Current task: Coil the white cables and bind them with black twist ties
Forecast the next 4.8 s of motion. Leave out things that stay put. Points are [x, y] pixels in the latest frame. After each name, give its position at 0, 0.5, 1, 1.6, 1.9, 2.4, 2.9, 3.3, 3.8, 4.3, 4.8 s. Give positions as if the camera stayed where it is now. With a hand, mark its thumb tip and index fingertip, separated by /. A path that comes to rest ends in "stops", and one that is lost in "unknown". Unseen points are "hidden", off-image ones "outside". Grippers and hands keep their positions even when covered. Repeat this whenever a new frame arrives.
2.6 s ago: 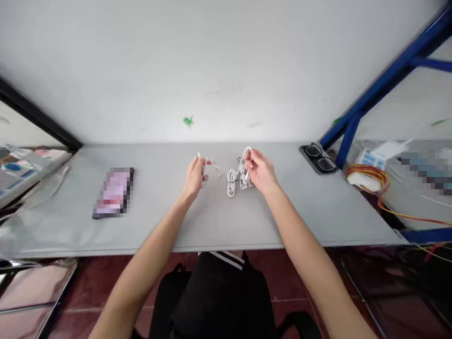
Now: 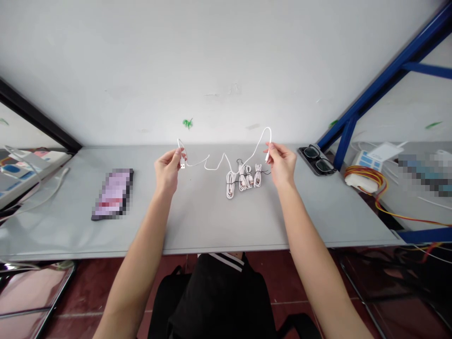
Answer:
white USB cable: [225, 157] [224, 161] [224, 159] [222, 175] stops
left hand: [181, 149]/[185, 151] [185, 149]/[188, 153] [186, 150]/[184, 147] [207, 168]/[209, 159] [209, 165]/[209, 166] [209, 164]/[206, 169] stops
right hand: [269, 144]/[266, 145] [266, 145]/[262, 146] [266, 146]/[266, 141] [249, 155]/[249, 151] [251, 154]/[250, 152] [251, 154]/[249, 157] [249, 155]/[249, 160] [251, 153]/[250, 160] stops

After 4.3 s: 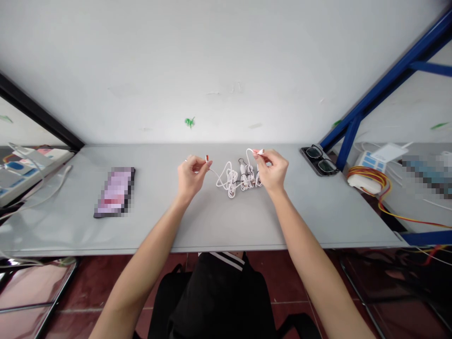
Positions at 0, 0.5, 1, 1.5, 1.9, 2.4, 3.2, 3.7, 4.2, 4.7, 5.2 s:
white USB cable: [225, 173] [226, 173] [225, 174] [222, 165] [225, 172] [223, 185] [210, 177] [213, 167] [229, 165] [232, 167] [223, 183]
left hand: [211, 162]/[205, 168] [211, 161]/[205, 168] [211, 160]/[206, 163] [207, 157]/[200, 161] [202, 152]/[204, 156] [207, 160]/[210, 169] [208, 161]/[204, 172] [202, 153]/[204, 165] [213, 165]/[216, 165] [217, 166]/[217, 170] [222, 170]/[216, 178]
right hand: [255, 152]/[252, 157] [254, 153]/[252, 156] [259, 151]/[253, 147] [252, 156]/[253, 138] [250, 157]/[249, 151] [262, 146]/[257, 158] [237, 172]/[243, 175] [238, 172]/[243, 176] [239, 161]/[243, 159] [248, 152]/[243, 163] [227, 168]/[229, 171]

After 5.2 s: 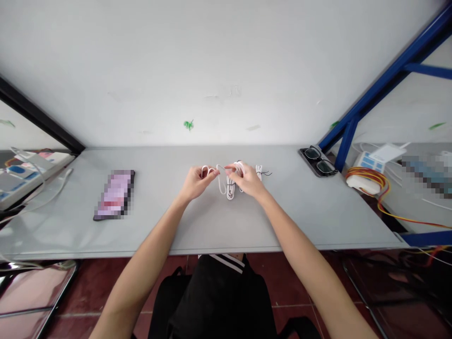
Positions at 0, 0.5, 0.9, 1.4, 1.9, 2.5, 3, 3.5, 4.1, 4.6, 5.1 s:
white USB cable: [222, 185] [225, 175] [240, 168] [238, 166] [235, 167] [225, 172] [237, 168] [229, 173] [225, 173] [210, 168] [213, 169]
left hand: [220, 172]/[214, 180] [206, 160]/[209, 167] [210, 162]/[216, 167] [206, 158]/[216, 163] [208, 160]/[215, 167] [216, 165]/[227, 160] [225, 186]/[224, 155] [230, 183]/[214, 157] [228, 181]/[224, 189] [219, 170]/[212, 180] [220, 176]/[212, 184]
right hand: [225, 170]/[227, 172] [240, 159]/[235, 167] [229, 174]/[242, 177] [231, 165]/[239, 172] [224, 170]/[230, 174] [217, 167]/[219, 176] [228, 161]/[229, 170] [222, 166]/[214, 169] [218, 175]/[221, 173] [245, 153]/[235, 158] [247, 163]/[246, 164]

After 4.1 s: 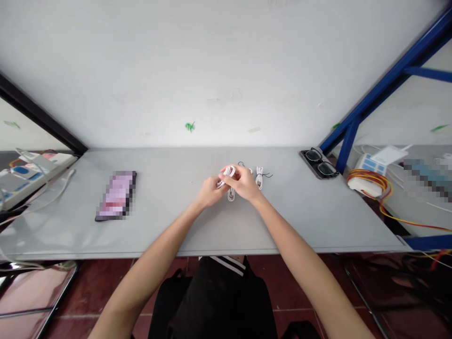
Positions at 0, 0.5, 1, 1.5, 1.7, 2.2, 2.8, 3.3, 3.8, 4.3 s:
white USB cable: [226, 175] [211, 169] [214, 171] [216, 173] [217, 173] [219, 172] [210, 168] [211, 168] [217, 170] [218, 174]
black twist tie: [241, 164] [241, 164] [241, 164] [239, 163] [239, 157] [223, 159] [219, 159] [222, 157] [214, 169] [216, 174]
left hand: [229, 183]/[225, 191] [220, 172]/[212, 181] [221, 178]/[213, 186] [223, 179]/[213, 187] [223, 180]/[213, 186] [225, 178]/[218, 185] [220, 165]/[222, 173] [217, 163]/[220, 174] [218, 170]/[220, 183] [211, 165]/[215, 184]
right hand: [219, 177]/[222, 175] [246, 155]/[236, 159] [248, 165]/[246, 166] [245, 166]/[244, 169] [245, 160]/[243, 162] [230, 164]/[228, 167] [229, 168]/[225, 172] [229, 167]/[227, 169] [223, 174]/[220, 181] [222, 180]/[219, 164]

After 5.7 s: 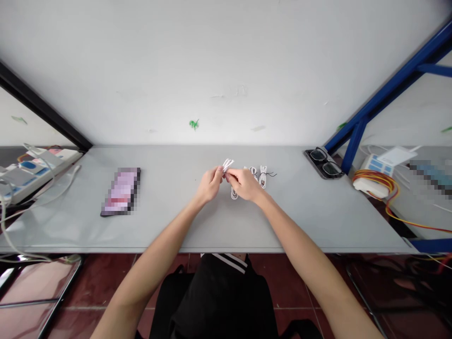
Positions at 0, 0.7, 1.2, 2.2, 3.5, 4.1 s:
right hand: [227, 175]/[228, 185] [225, 178]/[228, 184] [228, 169]/[226, 180] stops

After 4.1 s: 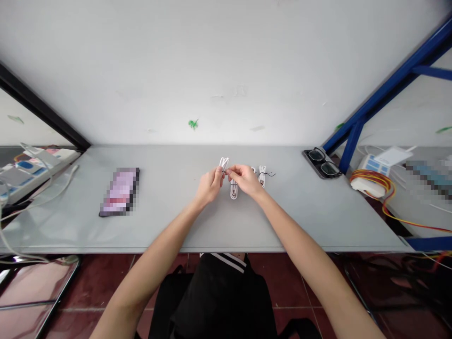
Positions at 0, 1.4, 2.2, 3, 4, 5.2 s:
white USB cable: [222, 169] [218, 180] stops
black twist tie: [225, 170] [217, 178] stops
long tied white cable coil: [234, 188] [226, 178] stops
tied white cable bundle: [253, 169] [239, 175] stops
small tied white cable bundle: [262, 176] [245, 174] stops
left hand: [222, 166]/[224, 181] [227, 194]/[220, 170] [205, 177]/[201, 166] unknown
right hand: [226, 170]/[227, 177] [248, 169]/[241, 164] [257, 172]/[256, 164] [255, 174]/[257, 164] [258, 172]/[255, 165] [255, 169]/[252, 168]

